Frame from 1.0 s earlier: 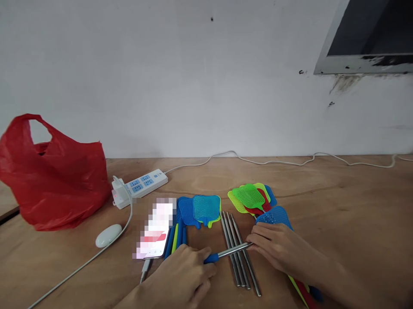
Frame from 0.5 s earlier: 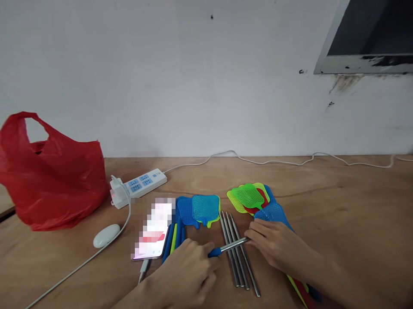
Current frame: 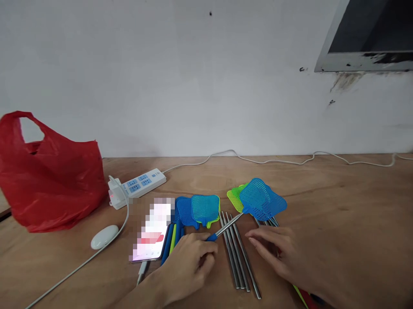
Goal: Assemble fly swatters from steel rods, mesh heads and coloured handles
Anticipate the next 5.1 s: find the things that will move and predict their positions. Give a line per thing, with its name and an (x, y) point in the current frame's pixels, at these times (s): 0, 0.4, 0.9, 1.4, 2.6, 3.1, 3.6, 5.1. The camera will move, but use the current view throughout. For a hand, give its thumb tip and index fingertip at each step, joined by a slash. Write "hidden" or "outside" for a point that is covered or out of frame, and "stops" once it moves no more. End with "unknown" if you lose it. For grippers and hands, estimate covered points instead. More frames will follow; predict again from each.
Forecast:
blue fly swatter: (231, 222) (238, 227) (252, 212) (262, 229) (252, 235) stops
blue handle: (182, 234) (182, 234) (182, 234) hidden (185, 256) (189, 260) (199, 262) (206, 254)
steel rod: (246, 257) (246, 257) (246, 257) (246, 257) (245, 257) (252, 251) (254, 235) (247, 233)
left hand: (209, 256)/(208, 270) (213, 273)/(221, 293) (226, 287)/(236, 276) (211, 246)/(212, 255) (192, 221)/(186, 226) (199, 225)/(194, 233) (209, 239)/(205, 242) (224, 250)/(223, 250)
right hand: (252, 238)/(246, 241) (244, 219)/(243, 236) (255, 199)/(255, 208) (251, 204)/(254, 204) (243, 240)/(248, 243) (248, 237)/(254, 243) (249, 227)/(256, 234) (245, 228)/(244, 230)

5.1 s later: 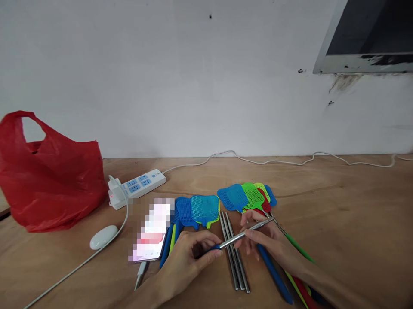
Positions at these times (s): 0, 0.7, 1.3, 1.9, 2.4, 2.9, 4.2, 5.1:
blue handle: (205, 253) (210, 248) (208, 260) (205, 272) hidden hidden hidden hidden
steel rod: (247, 233) (243, 234) (235, 238) (232, 253) (231, 250) (231, 238) (233, 231) (219, 242)
left hand: (224, 251)/(223, 251) (220, 252)/(217, 258) (227, 272)/(222, 268) (227, 293)/(210, 292) (229, 275)/(220, 291) (224, 267)/(215, 284) (219, 268)/(201, 282) (219, 266)/(200, 281)
right hand: (245, 228)/(244, 230) (242, 226)/(239, 228) (240, 226)/(241, 230) (231, 249)/(232, 257) (238, 237)/(251, 254) (246, 220)/(251, 236) (259, 207)/(246, 202) (242, 247)/(225, 218)

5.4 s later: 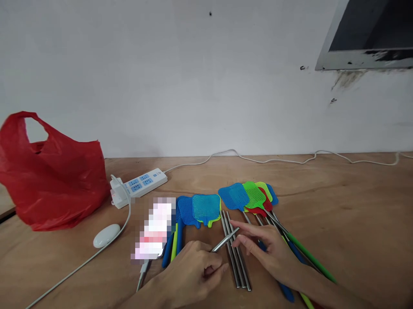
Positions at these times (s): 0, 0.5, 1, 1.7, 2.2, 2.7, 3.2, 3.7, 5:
blue handle: hidden (209, 247) (213, 254) (296, 279) (296, 279) (305, 283) (313, 290) (314, 291) (311, 298)
steel rod: (224, 240) (238, 225) (239, 228) (272, 229) (265, 229) (260, 239) (258, 259) stops
light blue mesh head: (206, 207) (206, 207) (206, 207) (210, 229) (207, 232) (209, 232) (210, 229) (208, 226) (208, 226)
left hand: (222, 268)/(205, 280) (222, 260)/(211, 268) (228, 267)/(223, 268) (213, 238)/(211, 218) (212, 236)/(206, 211) (201, 212)/(200, 218) (201, 214)/(199, 217) (199, 213)/(198, 216) (197, 214)/(195, 212)
right hand: (239, 238)/(227, 225) (256, 210)/(252, 216) (254, 210)/(245, 218) (259, 200)/(254, 213) (253, 204)/(246, 218) (246, 219)/(240, 222) (237, 249)/(230, 247) (238, 253)/(230, 248) (236, 256)/(231, 249)

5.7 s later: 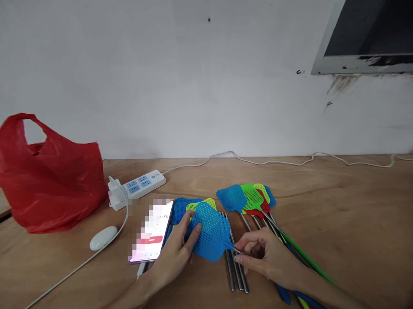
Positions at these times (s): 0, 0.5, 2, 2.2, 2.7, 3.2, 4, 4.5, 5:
blue handle: (307, 299) (304, 297) (280, 271) (279, 273) (282, 277) stops
steel rod: (254, 262) (252, 263) (263, 229) (258, 227) stops
light blue mesh head: (210, 232) (211, 234) (248, 191) (241, 192) (238, 193) stops
lime green handle: hidden hidden hidden hidden hidden hidden (194, 261) (212, 247) (209, 245)
left hand: (201, 224)/(197, 211) (200, 228)/(198, 215) (202, 235)/(207, 224) (203, 236)/(201, 221) (200, 229)/(201, 215) (179, 221)/(182, 225) (202, 239)/(202, 246) (209, 246)/(212, 241) (217, 249)/(220, 257)
right hand: (233, 258)/(234, 256) (231, 260)/(236, 257) (261, 213)/(251, 204) (254, 216)/(248, 214) (247, 223)/(239, 219) (246, 231)/(237, 232) (240, 245)/(236, 246) (240, 243)/(244, 245) (237, 247)/(243, 244)

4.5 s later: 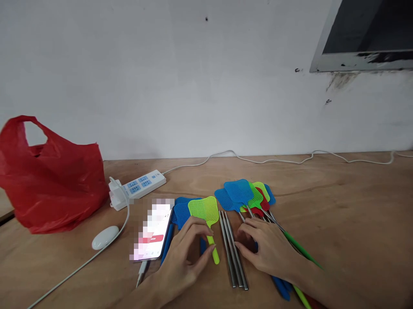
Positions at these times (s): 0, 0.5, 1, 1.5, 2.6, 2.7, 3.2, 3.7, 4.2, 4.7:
lime green handle: (212, 245) (209, 243) (205, 242) (198, 236) (194, 234) (194, 234) (204, 245) (209, 254) stops
steel rod: (236, 251) (236, 251) (243, 248) (245, 244) (244, 240) (244, 240) (244, 241) (245, 240) (241, 217) (258, 233)
steel rod: (232, 250) (232, 250) (232, 250) (232, 250) (237, 254) (237, 254) (240, 249) (242, 247) (245, 244) (245, 244)
steel rod: (226, 250) (226, 250) (226, 250) (226, 250) (219, 251) (223, 257) (234, 255) (237, 252) (243, 251) (243, 251)
left hand: (210, 244)/(212, 240) (217, 247)/(220, 255) (210, 238)/(207, 248) (200, 233)/(197, 242) (196, 231)/(191, 239) (197, 231)/(192, 240) (204, 244)/(205, 244) (212, 254)/(205, 262) stops
right hand: (240, 241)/(244, 243) (237, 245)/(243, 242) (243, 243)/(246, 244) (245, 240)/(249, 243) (243, 268)/(217, 260) (242, 269)/(222, 266) (233, 258)/(238, 259) (239, 252)/(246, 257) (241, 220)/(247, 228) (246, 217)/(244, 236)

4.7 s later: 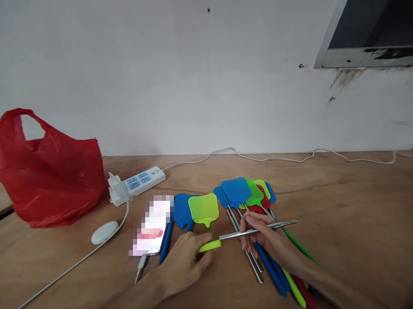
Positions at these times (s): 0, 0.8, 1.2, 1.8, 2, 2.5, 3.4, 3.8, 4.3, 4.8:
lime green handle: (207, 247) (226, 249) (239, 253) (247, 240) (249, 236) (253, 229) (252, 232) (253, 231) hidden hidden
steel rod: (258, 230) (254, 209) (248, 225) (233, 210) (230, 215) (230, 219) (230, 227) (232, 223) stops
lime green mesh head: (203, 208) (203, 208) (203, 208) (204, 208) (202, 207) (200, 208) (201, 213) (200, 212) (195, 207) (194, 207)
left hand: (212, 248)/(206, 260) (215, 247)/(217, 235) (208, 232)/(209, 239) (205, 232)/(208, 212) (202, 231)/(206, 215) (193, 226)/(203, 214) (204, 229)/(198, 205) (204, 226)/(197, 203) (200, 215)/(191, 196) (200, 215)/(189, 198)
right hand: (246, 215)/(243, 234) (245, 216)/(241, 221) (241, 245)/(236, 250) (244, 221)/(239, 226) (243, 223)/(241, 229) (242, 225)/(240, 229) (241, 231)/(240, 232) (242, 227)/(241, 229) (242, 226)/(234, 222) (242, 228)/(235, 224)

